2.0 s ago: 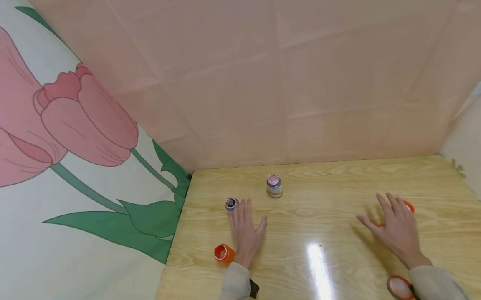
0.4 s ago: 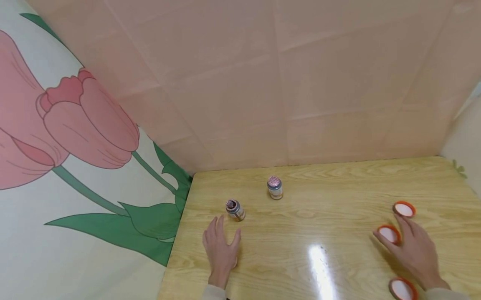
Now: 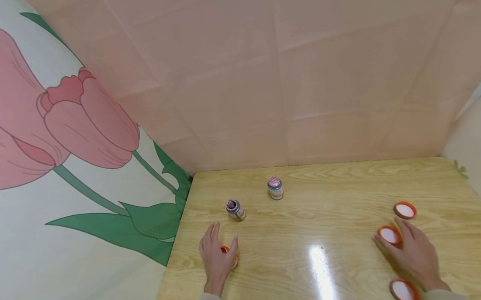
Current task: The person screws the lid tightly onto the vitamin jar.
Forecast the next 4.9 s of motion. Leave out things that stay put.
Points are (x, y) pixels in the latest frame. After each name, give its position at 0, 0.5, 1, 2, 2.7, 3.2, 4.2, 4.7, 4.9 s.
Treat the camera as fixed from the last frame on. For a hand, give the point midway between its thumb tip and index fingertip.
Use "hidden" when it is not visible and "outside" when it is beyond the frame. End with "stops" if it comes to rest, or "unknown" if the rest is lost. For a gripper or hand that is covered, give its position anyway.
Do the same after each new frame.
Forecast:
orange vitamin jar: (226, 253) (226, 253) (226, 253) (226, 253) (225, 256) (234, 254) (256, 248) (264, 247) (267, 246)
orange jar lid: (389, 236) (389, 236) (389, 236) (389, 235) (389, 234) (387, 233) (382, 234) (378, 234) (376, 234)
left hand: (236, 231) (235, 236) (235, 242) (233, 251) (235, 255) (244, 252) (266, 247) (275, 246) (278, 246)
right hand: (395, 227) (393, 228) (393, 231) (394, 232) (394, 233) (392, 232) (387, 233) (384, 233) (382, 234)

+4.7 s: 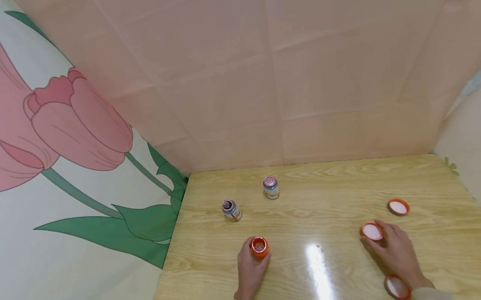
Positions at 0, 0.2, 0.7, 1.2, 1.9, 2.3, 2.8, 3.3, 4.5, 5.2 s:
orange vitamin jar: (260, 247) (263, 247) (269, 244) (272, 242) (277, 243) (279, 244) (284, 246) (288, 247) (294, 248) (296, 249)
orange jar lid: (372, 232) (371, 232) (364, 231) (360, 229) (351, 233) (348, 238) (345, 240) (336, 240) (322, 243) (319, 245)
left hand: (271, 246) (275, 246) (281, 243) (284, 241) (288, 241) (290, 244) (294, 246) (298, 246) (305, 247) (308, 248)
right hand: (379, 231) (377, 231) (371, 230) (365, 229) (358, 231) (356, 238) (353, 240) (344, 242) (330, 245) (327, 247)

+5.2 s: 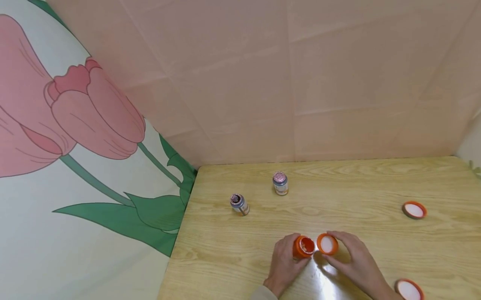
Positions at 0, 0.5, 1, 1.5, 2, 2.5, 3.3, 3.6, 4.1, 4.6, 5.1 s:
orange jar lid: (327, 244) (325, 244) (316, 244) (313, 246) (312, 246) (311, 246) (315, 246) stops
right hand: (336, 246) (333, 247) (324, 246) (319, 247) stops

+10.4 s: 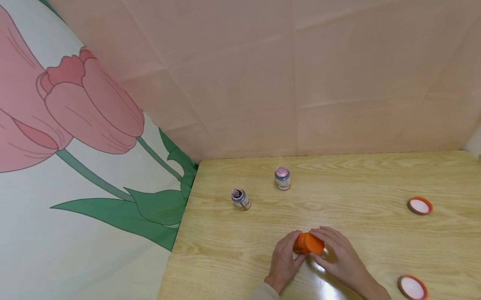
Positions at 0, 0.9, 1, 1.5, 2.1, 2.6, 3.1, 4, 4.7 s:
orange vitamin jar: (301, 243) (302, 243) (302, 243) (302, 243) (300, 243) (288, 244) (273, 246) (235, 245) (220, 246)
orange jar lid: (314, 243) (314, 243) (314, 243) (314, 243) (310, 241) (292, 237) (272, 236) (228, 239) (212, 242)
left hand: (314, 243) (314, 243) (314, 243) (314, 243) (313, 243) (300, 242) (282, 241) (243, 244) (227, 247)
right hand: (320, 245) (317, 243) (318, 243) (318, 243) (318, 242) (330, 242) (341, 243) (352, 245) (357, 247)

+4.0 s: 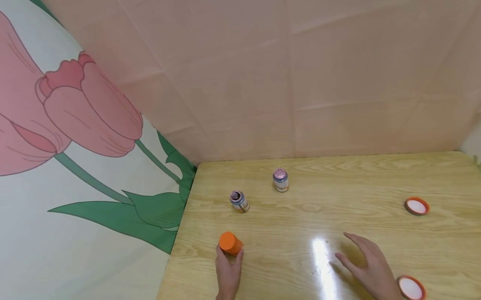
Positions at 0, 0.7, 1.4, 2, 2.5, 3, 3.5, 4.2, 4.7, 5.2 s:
orange vitamin jar: (234, 247) (218, 248) stops
orange jar lid: (227, 241) (211, 244) stops
left hand: (241, 246) (226, 249) (223, 250) (222, 250) (227, 260) (241, 258) (248, 247) (246, 229) (244, 221) (245, 215)
right hand: (350, 246) (355, 248) (357, 249) (359, 250) (367, 249) (378, 250) (384, 249) (389, 247) (393, 255) (399, 262)

